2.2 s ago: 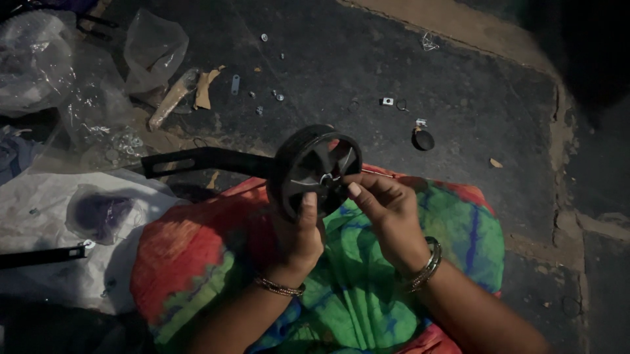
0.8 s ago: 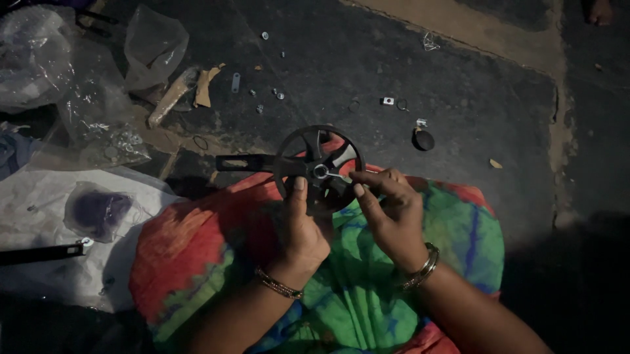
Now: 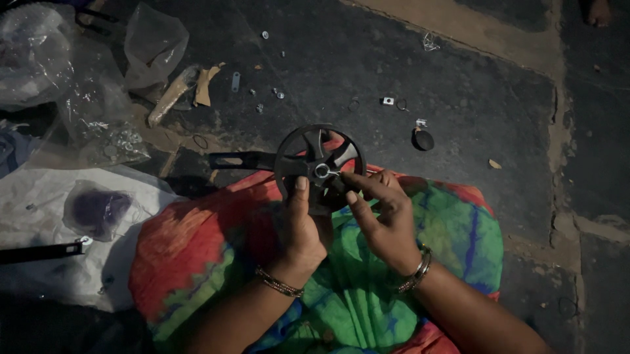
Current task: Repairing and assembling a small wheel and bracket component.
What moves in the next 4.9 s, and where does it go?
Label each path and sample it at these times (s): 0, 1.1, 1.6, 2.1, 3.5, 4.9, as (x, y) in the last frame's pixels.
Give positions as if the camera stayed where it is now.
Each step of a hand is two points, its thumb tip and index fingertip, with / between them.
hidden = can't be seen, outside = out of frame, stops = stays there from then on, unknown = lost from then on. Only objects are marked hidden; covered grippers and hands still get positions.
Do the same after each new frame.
black spoked wheel with bracket: (321, 170) (320, 167) (304, 167) (274, 164) (331, 177) (358, 185)
small metal cotter pin: (334, 173) (333, 170) (315, 171) (286, 167) (342, 180) hidden
left hand: (299, 180)/(317, 168) (303, 180)/(302, 159) (281, 178)/(290, 160) (253, 176)/(264, 162) (316, 187)/(323, 183) (348, 193)/(354, 148)
right hand: (347, 196)/(346, 175) (341, 204)/(344, 172) (419, 159)/(421, 135) (375, 185)/(378, 182) (348, 178)/(341, 159) (377, 177)/(363, 158)

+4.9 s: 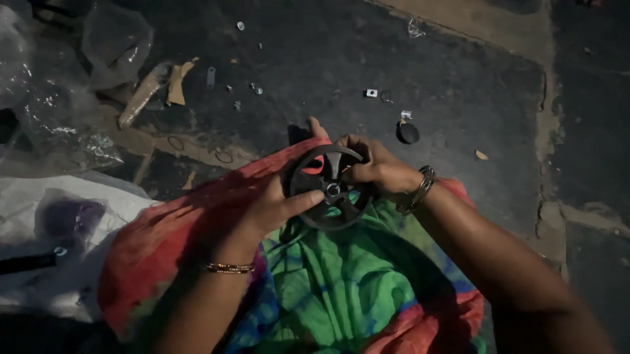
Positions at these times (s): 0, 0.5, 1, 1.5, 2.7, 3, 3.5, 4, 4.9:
black spoked wheel with bracket: (331, 187) (324, 184) (314, 179) (264, 170) (283, 182) (281, 181) (282, 176) (274, 167) (289, 173)
red-handled screwdriver: hidden hidden hidden hidden hidden (380, 141) (412, 108) (375, 205) (455, 144)
left hand: (318, 197)/(325, 150) (312, 197)/(318, 154) (302, 194)/(309, 152) (256, 195)/(248, 157) (273, 209)/(256, 159) (276, 207)/(245, 158) (276, 200)/(260, 154) (263, 195)/(259, 156) (281, 197)/(256, 150)
right hand: (349, 177)/(336, 158) (341, 181)/(324, 150) (332, 168)/(318, 137) (396, 137)/(391, 137) (436, 127)/(405, 147) (523, 44)/(438, 104) (512, 16)/(459, 72) (368, 203)/(363, 193) (532, 119)/(492, 94)

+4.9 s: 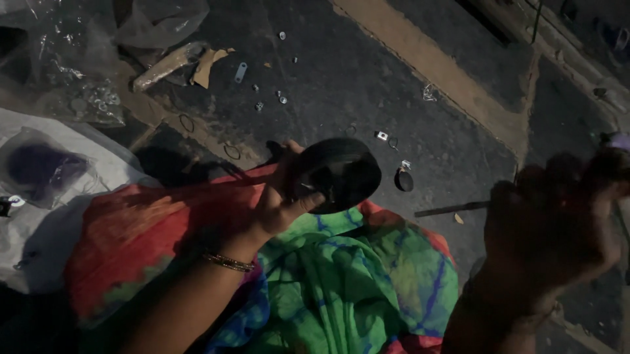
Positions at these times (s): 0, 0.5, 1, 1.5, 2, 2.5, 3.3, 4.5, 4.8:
black spoked wheel with bracket: (334, 176) (338, 184) (341, 184) (338, 181) (335, 180) (330, 184) (337, 178) (316, 168) (306, 155)
red-handled screwdriver: (537, 197) (487, 160) (488, 161) (494, 168) (495, 165) (461, 169) (500, 183) hidden hidden
left hand: (321, 196)/(306, 145) (325, 208)/(320, 163) (327, 211)/(326, 166) (324, 208)/(319, 161) (323, 208)/(318, 160) (318, 209)/(309, 158) (321, 204)/(317, 157) (306, 195)/(306, 169) (297, 184)/(296, 153)
right hand: (610, 196)/(587, 170) (573, 157)/(492, 177) (561, 162)/(501, 164) (573, 166)/(502, 183) (588, 170)/(517, 172) (570, 178)/(498, 175) (550, 159)/(483, 146) (352, 213)/(356, 196) (341, 214)/(348, 203)

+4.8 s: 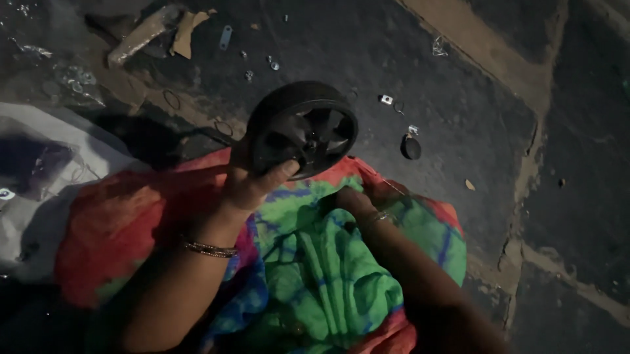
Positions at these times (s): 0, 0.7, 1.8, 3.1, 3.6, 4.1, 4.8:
black spoked wheel with bracket: (302, 131) (296, 130) (307, 125) (326, 132) (326, 130) (318, 127) (323, 127)
pink-handled pliers: hidden hidden hidden (398, 206) (408, 195) (426, 207) (409, 175)
left hand: (293, 164)/(291, 129) (289, 163)/(287, 133) (304, 158)/(302, 118) (330, 165)/(318, 123) (327, 164)/(313, 121) (321, 161)/(315, 125) (320, 163)/(317, 142)
right hand: (347, 190)/(354, 178) (356, 169)/(358, 167) (342, 188)/(340, 172) (406, 252)/(405, 245) (411, 242)/(416, 241) (428, 253)/(420, 241) (421, 232)/(432, 219)

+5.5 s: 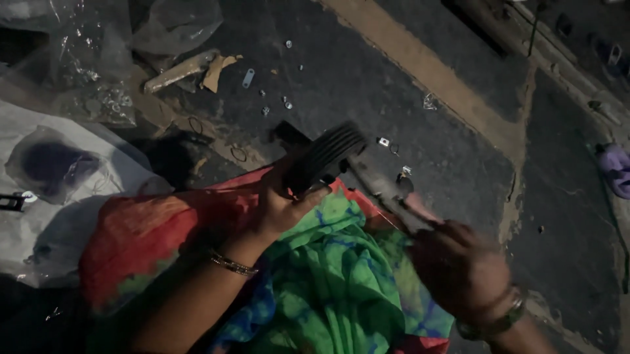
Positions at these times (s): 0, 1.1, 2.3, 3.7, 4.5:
black spoked wheel with bracket: (324, 159) (323, 160) (319, 159) (313, 152) (321, 158)
pink-handled pliers: (399, 205) (402, 206) (394, 209) (415, 240) (385, 220)
left hand: (326, 190)/(320, 162) (324, 190)/(313, 162) (315, 183)/(316, 160) (306, 169)/(306, 154) (325, 180)/(318, 174)
right hand: (411, 249)/(412, 241) (410, 256)/(419, 246) (400, 252)/(403, 245) (429, 287)/(423, 276) (394, 262)/(395, 247)

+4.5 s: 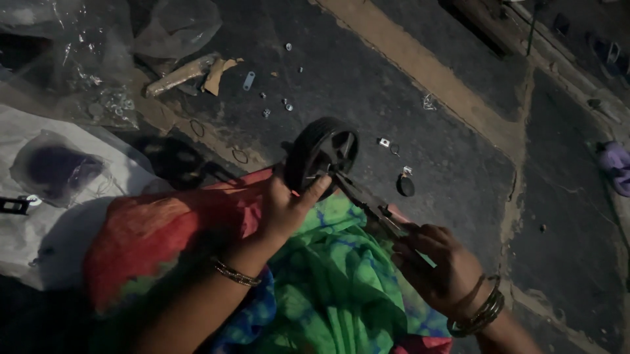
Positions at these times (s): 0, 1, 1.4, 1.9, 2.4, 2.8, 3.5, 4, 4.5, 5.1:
black spoked wheel with bracket: (322, 157) (323, 159) (326, 161) (325, 162) (315, 153) (321, 157) (330, 158) (339, 176) (329, 160) (330, 161)
pink-handled pliers: (388, 218) (387, 212) (390, 213) (390, 217) (385, 246) (366, 241) (389, 244) (390, 249) (375, 249) (386, 238)
left hand: (326, 179)/(319, 173) (331, 186)/(318, 172) (337, 186)/(324, 152) (327, 184)/(312, 157) (306, 169)/(307, 143) (314, 176)/(315, 147) (325, 188)/(321, 144) (336, 194)/(353, 167) (326, 180)/(319, 147) (326, 182)/(318, 162)
right hand: (398, 260)/(399, 246) (408, 257)/(387, 213) (412, 253)/(395, 213) (413, 252)/(393, 222) (430, 302)/(405, 289) (411, 289)/(383, 276) (466, 287)/(417, 275) (452, 269)/(411, 269) (405, 293)/(381, 284) (401, 296)/(398, 272)

